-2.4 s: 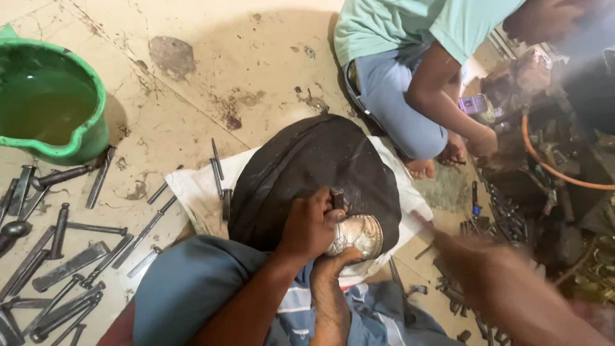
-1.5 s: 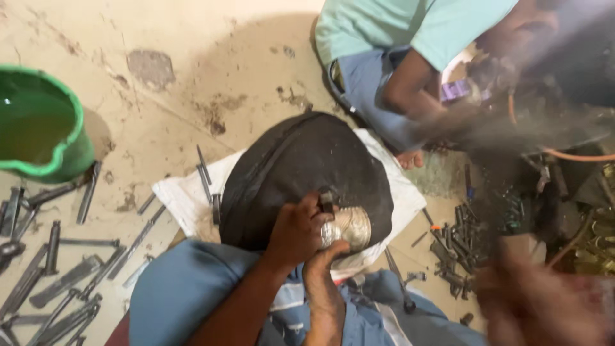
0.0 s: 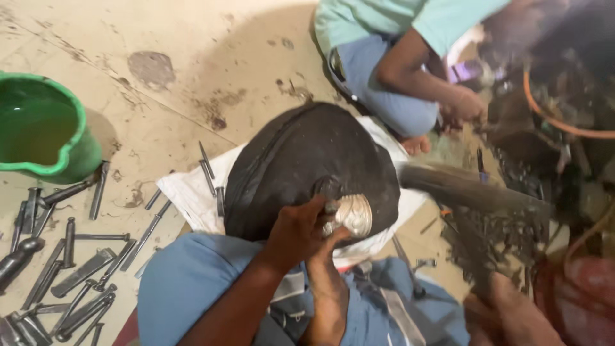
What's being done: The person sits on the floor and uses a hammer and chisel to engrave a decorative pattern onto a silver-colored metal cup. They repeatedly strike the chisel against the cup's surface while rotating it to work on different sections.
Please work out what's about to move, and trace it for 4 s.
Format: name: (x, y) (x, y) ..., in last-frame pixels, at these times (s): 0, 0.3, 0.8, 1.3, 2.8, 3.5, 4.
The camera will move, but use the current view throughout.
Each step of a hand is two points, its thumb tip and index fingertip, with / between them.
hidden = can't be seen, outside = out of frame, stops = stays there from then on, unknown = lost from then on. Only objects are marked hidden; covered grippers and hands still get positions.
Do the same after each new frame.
dark metal hammer: (473, 231) (442, 238) (435, 219) (373, 177) (390, 143) (364, 186) (557, 154)
small steel chisel: (328, 209) (328, 214) (274, 176) (301, 183) (321, 188) (321, 192) (324, 197)
engraved silver cup: (348, 216) (348, 216) (348, 216) (336, 211) (341, 220) stops
left hand: (346, 232)/(330, 208) (346, 235)/(332, 209) (289, 180)/(283, 176) (311, 190)/(305, 187) (323, 198)/(327, 190) (325, 199)/(329, 193) (325, 202)/(330, 195)
right hand: (465, 288)/(481, 253) (442, 307)/(442, 277) (405, 261)/(410, 241) (360, 212)/(365, 193) (430, 204)/(429, 164) (411, 240)/(386, 188) (461, 251)/(467, 201)

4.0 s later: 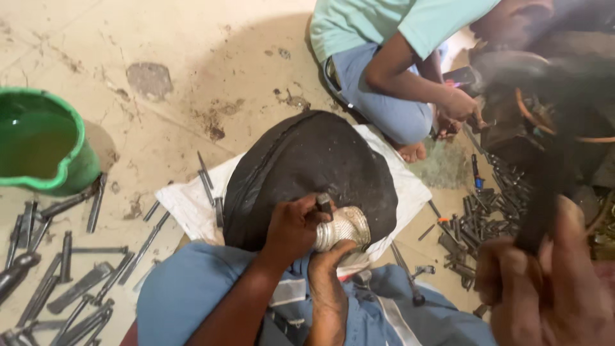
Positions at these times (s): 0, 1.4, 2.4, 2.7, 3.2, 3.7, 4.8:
dark metal hammer: (552, 163) (375, 249) (376, 262) (383, 261) (382, 209) (340, 178) (383, 186)
small steel chisel: (324, 206) (331, 223) (332, 239) (333, 246) (289, 197) (295, 196) (321, 196)
left hand: (325, 211)/(330, 204) (326, 231)/(330, 223) (334, 243)/(336, 228) (329, 252)/(342, 242) (298, 206)/(296, 202) (306, 205)/(305, 205) (327, 207)/(330, 198)
right hand: (461, 259)/(466, 209) (424, 301)/(418, 260) (405, 307)/(405, 274) (410, 299)/(418, 271) (360, 243)/(365, 223) (361, 208)/(354, 195) (430, 242)/(421, 197)

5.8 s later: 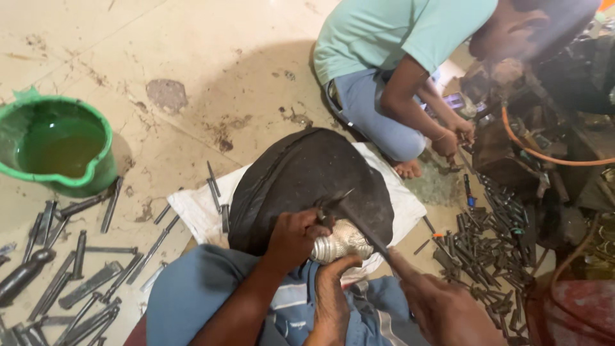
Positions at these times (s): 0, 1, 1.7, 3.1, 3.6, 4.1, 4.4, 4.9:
dark metal hammer: (365, 232) (376, 253) (378, 268) (383, 219) (559, 272) (389, 266) (383, 277) (376, 217)
small steel chisel: (323, 220) (327, 233) (331, 245) (329, 220) (331, 230) (333, 241) (334, 251) (303, 211)
left hand: (326, 226)/(328, 223) (329, 232)/(332, 227) (325, 248)/(336, 238) (335, 227)/(334, 221) (331, 234)/(337, 221) (323, 246)/(337, 234) (329, 258)/(338, 242) (311, 220)/(309, 214)
right hand: (416, 292)/(407, 260) (405, 318)/(397, 277) (405, 328)/(404, 301) (415, 273)/(409, 224) (480, 312)/(485, 288) (419, 333)/(424, 309) (409, 332)/(414, 309) (361, 251)/(364, 230)

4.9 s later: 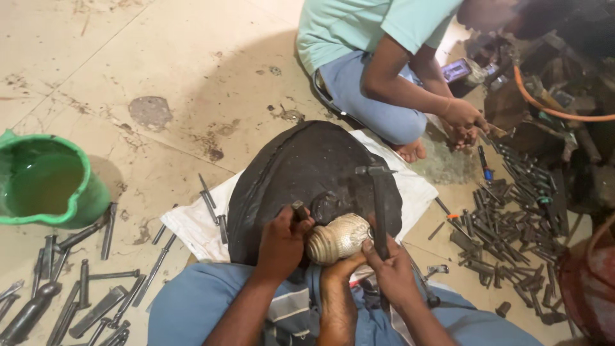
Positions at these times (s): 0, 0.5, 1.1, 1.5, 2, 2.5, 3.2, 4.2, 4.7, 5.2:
dark metal hammer: (379, 207) (342, 185) (365, 180) (353, 185) (467, 118) hidden hidden (412, 267) (462, 248) (431, 209)
small steel chisel: (300, 211) (293, 204) (316, 198) (322, 201) (324, 208) (324, 210) (326, 217) (330, 226) (332, 233) (301, 199)
left hand: (309, 219)/(306, 214) (302, 214)/(291, 215) (326, 207)/(324, 202) (329, 210)/(327, 206) (328, 218)/(329, 213) (327, 218)/(328, 210) (328, 223)/(328, 217) (326, 236)/(334, 218) (326, 242)/(336, 223) (311, 208)/(310, 202)
right hand: (366, 244)/(369, 222) (356, 213)/(362, 209) (413, 218)/(404, 188) (426, 202)/(415, 191) (469, 207)/(462, 189) (458, 240)/(447, 220) (450, 270)/(440, 245) (452, 310)/(452, 271) (448, 312)/(456, 273) (444, 279)/(457, 242)

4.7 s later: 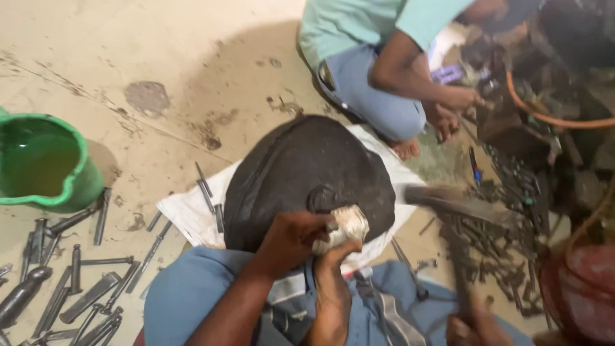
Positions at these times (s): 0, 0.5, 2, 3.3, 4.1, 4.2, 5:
dark metal hammer: (454, 245) (426, 206) (539, 237) (357, 171) (364, 187) (365, 190) (468, 169)
small steel chisel: (328, 227) (298, 192) (330, 221) (290, 191) (323, 200) (324, 201) (323, 209)
left hand: (322, 235)/(332, 217) (307, 201)/(307, 195) (327, 226)/(333, 213) (303, 200)/(297, 195) (324, 212)/(326, 207) (325, 216)/(329, 209) (331, 216)/(325, 213)
right hand: (438, 306)/(447, 269) (436, 274)/(449, 239) (465, 296)/(475, 266) (359, 204)/(360, 196) (413, 244)/(400, 207) (419, 242)/(409, 205) (447, 288)/(445, 258)

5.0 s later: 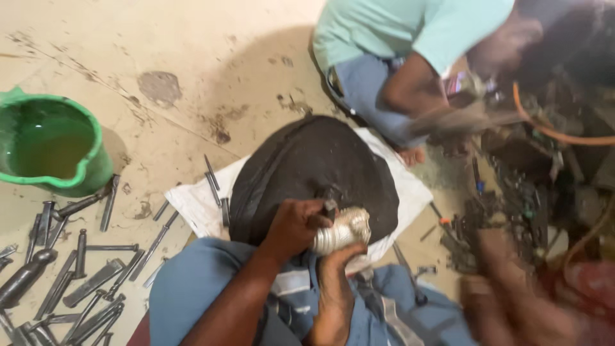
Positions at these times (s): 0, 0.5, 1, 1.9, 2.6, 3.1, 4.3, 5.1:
dark metal hammer: (476, 178) (404, 259) (443, 245) (388, 269) (386, 199) (335, 180) hidden (568, 176)
small steel chisel: (329, 210) (331, 218) (333, 225) (334, 244) (301, 203) (299, 197) (327, 196) (330, 206)
left hand: (336, 216)/(330, 213) (334, 225)/(331, 219) (326, 232)/(341, 215) (325, 245)/(340, 235) (308, 214)/(307, 210) (305, 204)/(302, 199) (328, 208)/(332, 201) (328, 211)/(328, 205)
right hand: (448, 294)/(447, 264) (439, 294)/(441, 264) (435, 295)/(438, 267) (414, 312)/(421, 288) (370, 236)/(371, 219) (356, 210)/(360, 202) (460, 218)/(453, 176) (452, 274)/(455, 228)

